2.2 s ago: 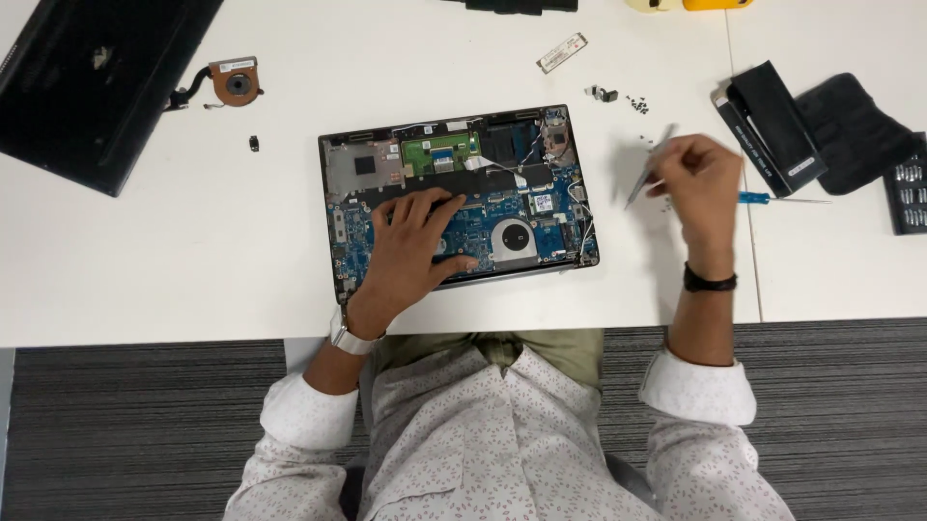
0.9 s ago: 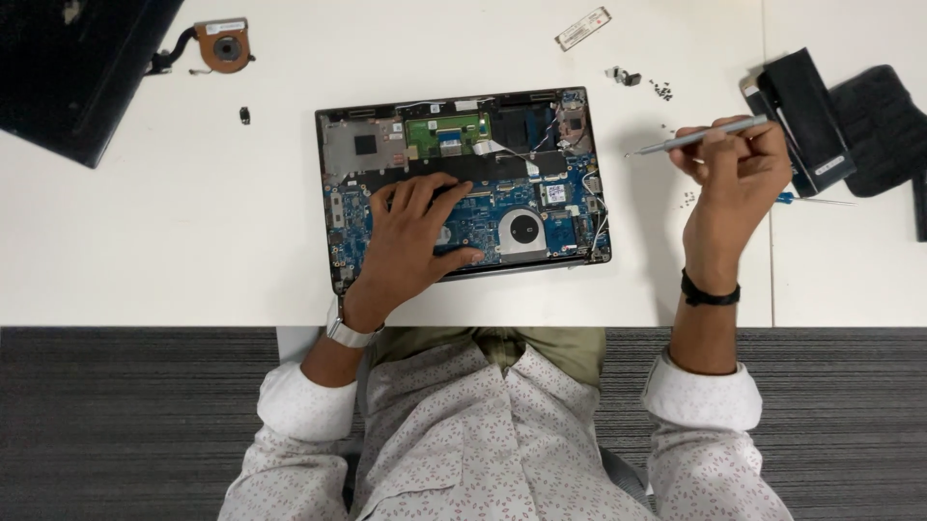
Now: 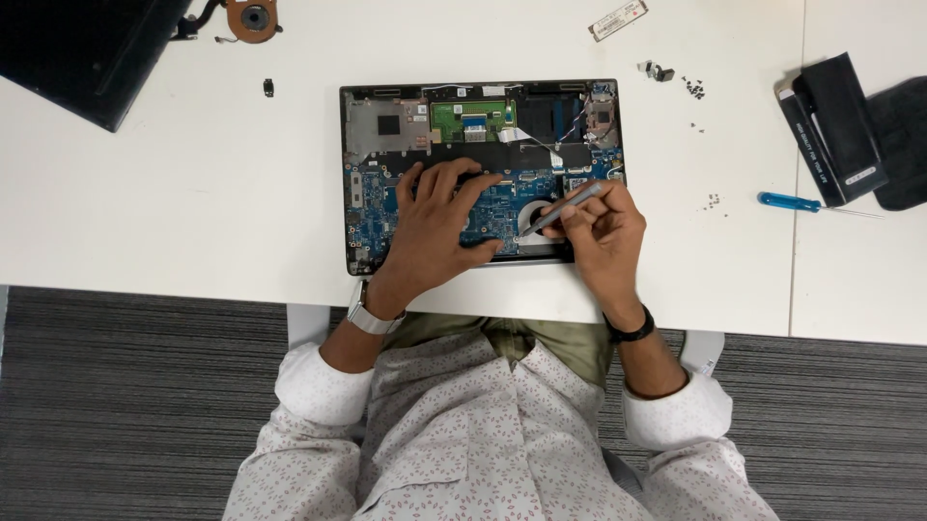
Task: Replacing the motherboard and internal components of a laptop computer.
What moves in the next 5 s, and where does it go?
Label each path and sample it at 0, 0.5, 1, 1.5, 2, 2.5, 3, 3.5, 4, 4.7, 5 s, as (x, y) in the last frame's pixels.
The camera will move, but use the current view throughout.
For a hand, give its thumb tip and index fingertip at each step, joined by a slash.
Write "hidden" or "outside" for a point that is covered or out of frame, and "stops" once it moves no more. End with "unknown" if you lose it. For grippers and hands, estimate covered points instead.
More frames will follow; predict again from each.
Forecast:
silver precision screwdriver: (562, 210) (552, 221) (546, 217) (545, 219) stops
left hand: (496, 251)/(495, 182) (499, 251)/(495, 182) (529, 232)/(522, 222) (543, 245)/(534, 230) (529, 237)/(530, 232) (519, 235)/(524, 233) (522, 235)/(530, 230) (518, 234)/(524, 233) (533, 233)/(538, 226) (527, 235)/(536, 223) (510, 232)/(527, 230)
right hand: (567, 204)/(573, 198) (548, 223)/(562, 209) (531, 229)/(551, 216) (540, 232)/(553, 225) (545, 227)/(550, 217) (545, 225)/(546, 213) (546, 229)/(542, 212) (543, 231)/(546, 213) (535, 237)/(565, 227) (529, 236)/(554, 222) (550, 223)/(549, 211)

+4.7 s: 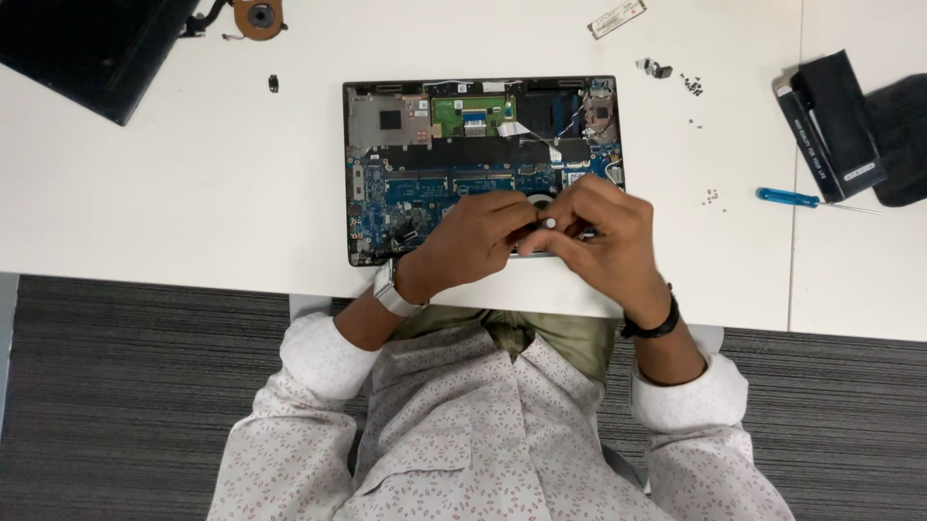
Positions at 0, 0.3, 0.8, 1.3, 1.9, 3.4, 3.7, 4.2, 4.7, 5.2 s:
open laptop with exposed blue motherboard: (484, 169) (484, 169) (484, 169) (484, 169) (484, 169) (484, 169) (484, 169) (480, 171) (493, 175) (506, 173)
silver precision screwdriver: (546, 224) (547, 218) (644, 179) (753, 121) (752, 123) (653, 219) (653, 221) (651, 217) (673, 145) (644, 38)
left hand: (526, 229)/(535, 218) (509, 227)/(526, 225) (520, 224)/(530, 216) (537, 232)/(540, 217) (693, 137)/(690, 123) (480, 285)/(469, 171) (476, 288)/(472, 178) (389, 165)/(354, 89) (401, 200)/(357, 145) (427, 256)/(391, 237)
right hand: (529, 230)/(553, 215) (549, 217)/(548, 205) (678, 155)/(679, 151) (818, 108)/(803, 112) (817, 106)/(796, 115) (617, 202)/(626, 212) (620, 204)/(624, 208) (608, 234)/(620, 205) (637, 175)/(642, 146) (614, 67)/(619, 60)

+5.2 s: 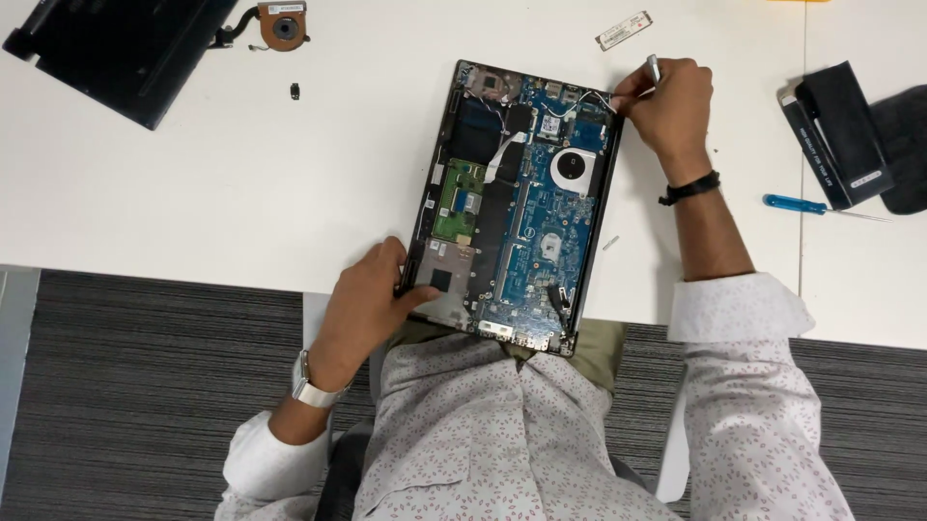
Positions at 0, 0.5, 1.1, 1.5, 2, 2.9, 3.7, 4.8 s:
open laptop with exposed blue motherboard: (514, 205) (512, 218) (517, 225) stops
silver precision screwdriver: (652, 72) (637, 148) (635, 148) (703, 145) (692, 152) (584, 224) (580, 242) (579, 248)
M.2 SSD stick with white label: (624, 30) (624, 30) (624, 30) (625, 63) (619, 66) (510, 199) stops
left hand: (435, 286)/(399, 266) (512, 287)/(525, 217) (532, 277)/(543, 210) (610, 84)/(597, 68) (597, 83)/(592, 63) (514, 201)/(505, 204) stops
right hand: (622, 100)/(627, 94) (601, 166)/(612, 150) (605, 170)/(615, 150) (778, 108)/(685, 131) (760, 125)/(668, 151) (564, 230)/(566, 220) (560, 238)/(561, 231) (561, 240)/(560, 235)

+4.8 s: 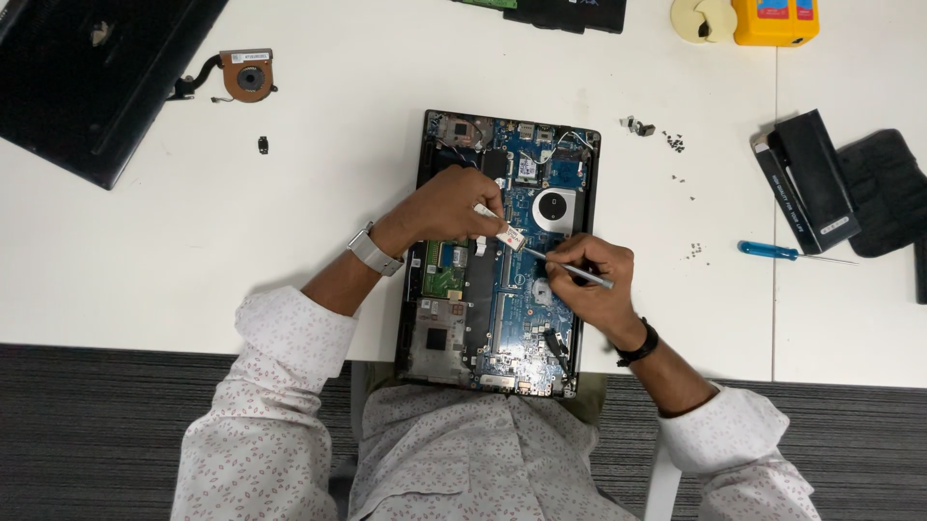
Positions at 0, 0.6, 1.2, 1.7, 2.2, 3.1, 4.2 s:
silver precision screwdriver: (569, 269) (572, 266) (623, 206) (596, 136) (633, 143) (679, 129) (660, 298)
M.2 SSD stick with white label: (500, 227) (500, 228) (476, 143) (447, 116) (447, 123) (453, 120) (485, 264)
left hand: (502, 230)/(493, 226) (503, 231)/(492, 227) (468, 148)/(469, 154) (430, 112)/(441, 120) (436, 117)/(441, 125) (439, 118)/(443, 117) (471, 258)/(486, 248)
right hand: (551, 261)/(551, 256) (553, 262)/(553, 258) (617, 204)/(597, 189) (554, 179)/(568, 135) (596, 175)/(603, 157) (629, 140)/(636, 144) (619, 328)/(624, 291)

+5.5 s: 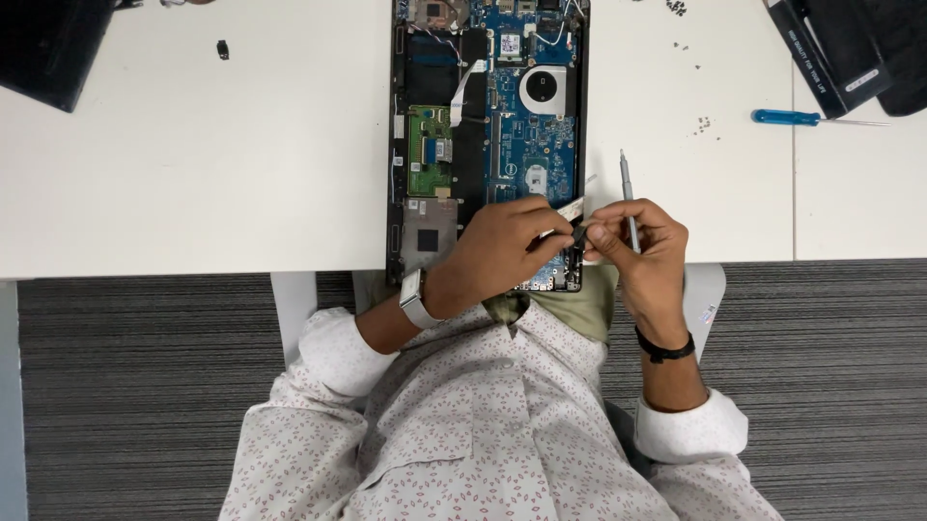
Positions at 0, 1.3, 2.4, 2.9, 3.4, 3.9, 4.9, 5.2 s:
silver precision screwdriver: (629, 201) (611, 189) (617, 167) (615, 169) (616, 201) stops
M.2 SSD stick with white label: (562, 217) (554, 193) (551, 183) (549, 185) (553, 182) (553, 180) (539, 186) (522, 168)
left hand: (571, 244)/(568, 234) (557, 242)/(552, 218) (555, 237)/(548, 217) (551, 234)/(548, 217) (558, 245)/(549, 216) (562, 238)/(545, 212) (551, 224)/(541, 212) (525, 200)/(537, 193)
right hand: (591, 226)/(595, 212) (570, 223)/(576, 202) (561, 233)/(578, 166) (556, 237)/(577, 162) (559, 256)/(575, 199) (563, 258)/(573, 201) (559, 257)/(576, 198) (572, 248)/(585, 195)

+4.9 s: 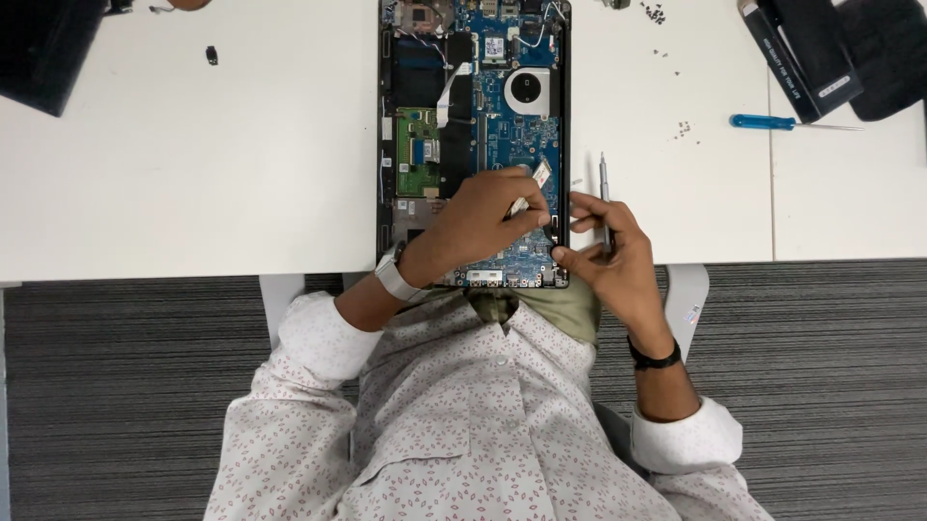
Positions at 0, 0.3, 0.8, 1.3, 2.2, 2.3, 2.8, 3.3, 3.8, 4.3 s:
open laptop with exposed blue motherboard: (475, 139) (475, 139) (475, 139) (486, 184) (525, 141) (528, 142) (529, 149) (525, 153) (520, 169) (493, 195)
silver precision screwdriver: (604, 204) (608, 202) (690, 170) (521, 307) (654, 171) (659, 154) (660, 106) (634, 158) (591, 244) (587, 222)
M.2 SSD stick with white label: (532, 185) (515, 167) (483, 131) (442, 38) (382, 156) (388, 180) (434, 270) (362, 133) (366, 144) (350, 271)
left hand: (544, 222)/(533, 211) (517, 199)/(529, 192) (484, 152)/(488, 131) (440, 42)/(430, 29) (375, 165)/(370, 164) (384, 187)/(375, 187) (430, 276)/(422, 263) (363, 139)/(356, 122) (364, 144)/(371, 123) (348, 273)/(348, 272)
right hand: (552, 255)/(567, 196) (564, 246)/(576, 193) (655, 183)/(664, 150) (519, 315)/(515, 298) (662, 195)/(632, 181) (670, 178)/(634, 162) (664, 124)/(632, 116) (621, 169)/(608, 159) (573, 252)/(569, 237) (602, 237)/(565, 229)

